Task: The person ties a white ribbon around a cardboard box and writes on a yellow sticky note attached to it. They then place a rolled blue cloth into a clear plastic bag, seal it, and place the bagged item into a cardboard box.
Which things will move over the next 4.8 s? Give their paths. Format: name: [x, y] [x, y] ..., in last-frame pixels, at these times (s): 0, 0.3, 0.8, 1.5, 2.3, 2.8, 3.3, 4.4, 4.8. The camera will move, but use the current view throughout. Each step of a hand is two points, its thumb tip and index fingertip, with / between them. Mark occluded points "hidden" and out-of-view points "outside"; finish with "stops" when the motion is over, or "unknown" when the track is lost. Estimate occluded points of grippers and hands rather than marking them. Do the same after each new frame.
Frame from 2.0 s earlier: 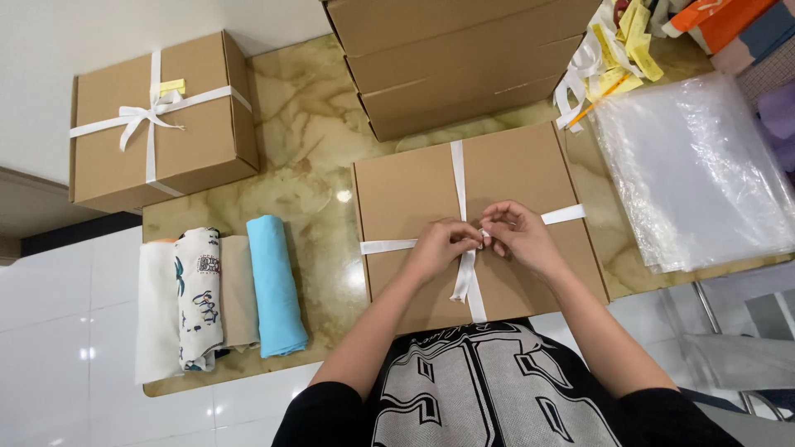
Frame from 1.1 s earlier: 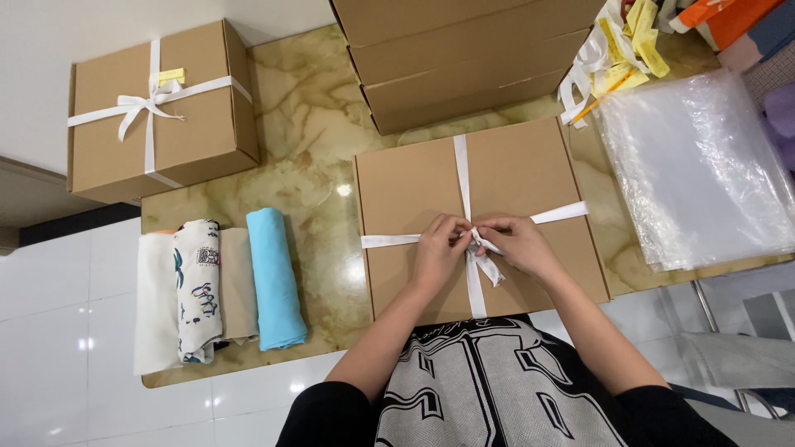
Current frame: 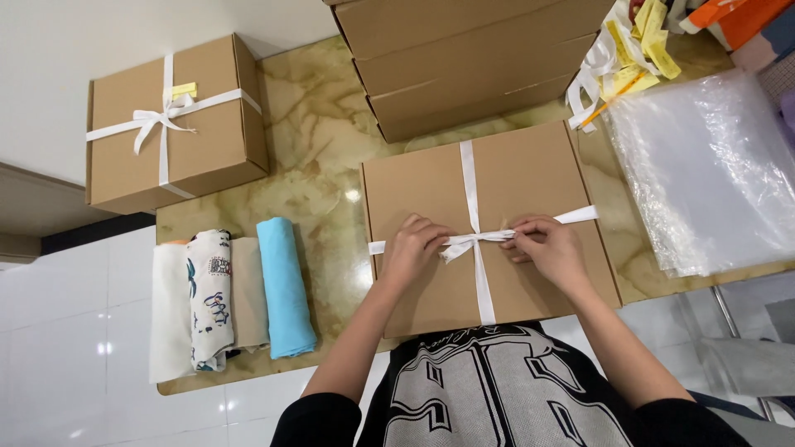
left hand: [447, 239]/[450, 235] [447, 241]/[453, 237] [480, 231]/[478, 229] [476, 245]/[483, 231] [474, 241]/[474, 238] [475, 241]/[475, 238] [467, 248]/[469, 232] [467, 225]/[464, 224] [472, 240]/[463, 223]
right hand: [515, 239]/[512, 235] [513, 240]/[512, 235] [497, 219]/[494, 208] [494, 231]/[493, 230] [503, 251]/[502, 250] [519, 267]/[516, 265] [514, 243]/[522, 229] [479, 248]/[477, 230] [483, 234]/[482, 229]

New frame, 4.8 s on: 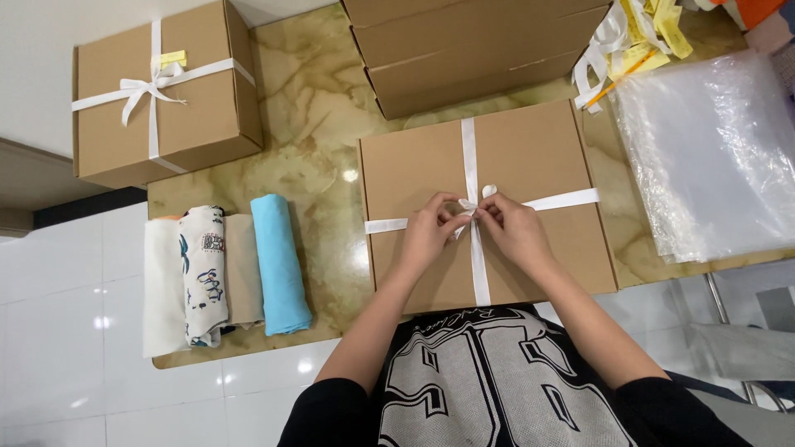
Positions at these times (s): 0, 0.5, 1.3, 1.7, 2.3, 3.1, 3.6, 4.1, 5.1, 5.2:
left hand: [470, 220]/[461, 203] [453, 245]/[456, 229] [462, 211]/[459, 200] [454, 207]/[456, 211] [444, 209]/[443, 208] [428, 208]/[427, 211] [464, 219]/[467, 209] [473, 223]/[477, 183] [657, 139]/[657, 131] [666, 129]/[671, 123]
right hand: [482, 214]/[481, 210] [479, 212]/[481, 208] [490, 201]/[488, 194] [493, 200]/[491, 203] [507, 200]/[504, 201] [529, 192]/[528, 191] [500, 230]/[502, 229] [499, 233]/[498, 232] [708, 104]/[704, 94] [703, 96]/[700, 85]

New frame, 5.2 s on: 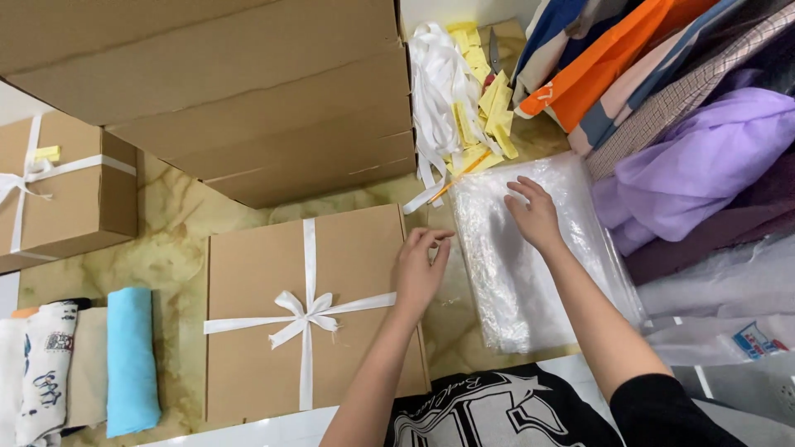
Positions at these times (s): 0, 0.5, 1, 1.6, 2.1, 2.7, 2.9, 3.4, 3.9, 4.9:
yellow sticky note: [504, 142] [506, 137] [523, 138] [511, 148] [443, 191] [423, 195] [411, 197] [397, 200] [363, 200] [417, 215]
left hand: [446, 242]/[452, 235] [451, 214]/[452, 198] [458, 214]/[460, 204] [457, 210]/[459, 200] [443, 191]/[442, 191] [431, 197]/[420, 191] [415, 198]/[409, 193] [397, 200]/[396, 196] [362, 200]/[361, 196] [406, 217]/[406, 209]
right hand: [507, 199]/[509, 186] [502, 173]/[508, 155] [527, 157]/[541, 142] [522, 160]/[522, 151] [457, 205]/[455, 195] [447, 188]/[440, 192] [459, 179]/[453, 170] [441, 192]/[425, 179] [448, 199]/[445, 201] [480, 153]/[498, 152]

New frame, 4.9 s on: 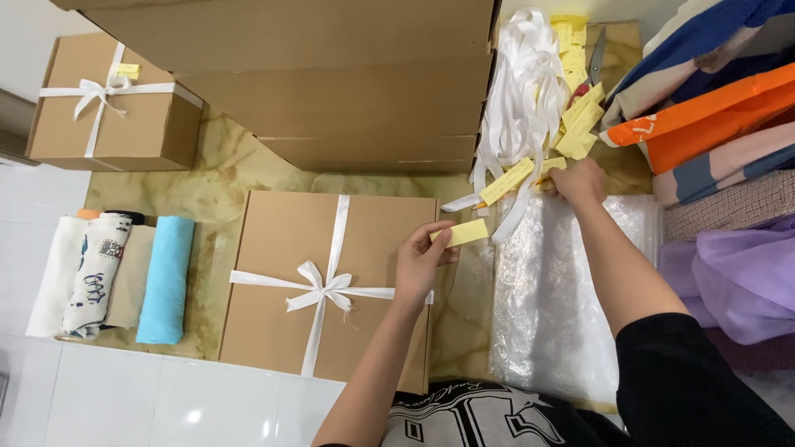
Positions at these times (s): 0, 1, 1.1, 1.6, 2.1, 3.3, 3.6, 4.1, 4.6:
yellow sticky note: [461, 233] [440, 234] [443, 232] [455, 258] [394, 291] [369, 242] [368, 241] [369, 237] [362, 238]
yellow-orange pencil: [528, 189] [553, 186] [585, 190] [640, 223] [505, 308] [337, 252] [327, 248] [210, 283] [303, 256]
left hand: [448, 232]/[451, 222] [428, 245]/[439, 244] [431, 242]/[449, 243] [434, 265]/[437, 256] [369, 292]/[376, 284] [341, 241]/[338, 223] [349, 245]/[350, 224] [351, 245]/[348, 234] [350, 246]/[346, 234]
right hand: [549, 173]/[570, 176] [601, 158]/[585, 168] [630, 159]/[624, 160] [667, 153]/[656, 158] [609, 205]/[578, 185] [394, 243]/[395, 240] [387, 241]/[390, 236] [405, 254]/[387, 234] [397, 218]/[387, 205]

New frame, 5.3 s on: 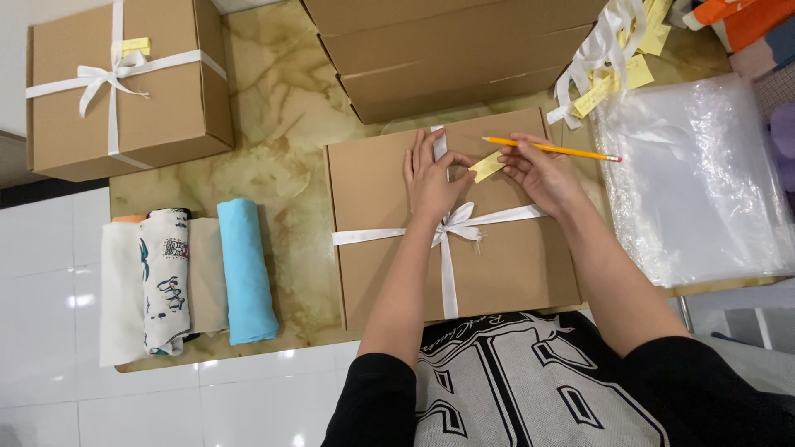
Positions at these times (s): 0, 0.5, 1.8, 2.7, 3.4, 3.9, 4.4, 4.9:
yellow-orange pencil: [551, 149] [542, 165] [547, 168] [548, 168] [551, 169] [553, 169] [557, 171] [567, 168]
right hand: [519, 143]/[510, 134] [488, 156]/[489, 143] [486, 168]/[485, 163] [490, 174]/[487, 166] [493, 170]/[490, 164] [496, 167]/[494, 163] [502, 165]/[500, 162] [509, 160]/[508, 156]

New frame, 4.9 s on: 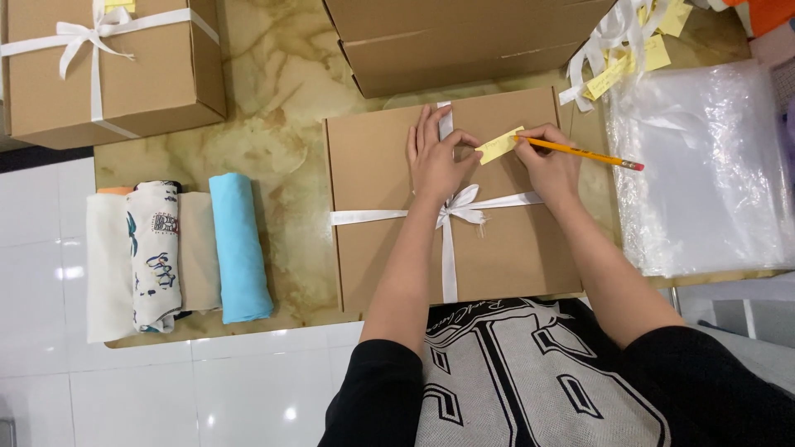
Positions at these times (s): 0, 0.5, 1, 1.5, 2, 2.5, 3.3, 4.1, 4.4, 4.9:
yellow-orange pencil: [578, 151] [575, 153] [576, 153] [577, 151] [581, 151] [598, 157] [592, 160] [558, 168] [563, 166] [564, 165]
right hand: [518, 141]/[516, 137] [517, 143]/[514, 136] [520, 140]/[517, 135] [522, 139]/[520, 135] [527, 137]/[524, 133] [549, 125]/[549, 119] [537, 134]/[534, 128] [500, 155]/[497, 150] [502, 156]/[498, 153] [508, 155]/[503, 151]

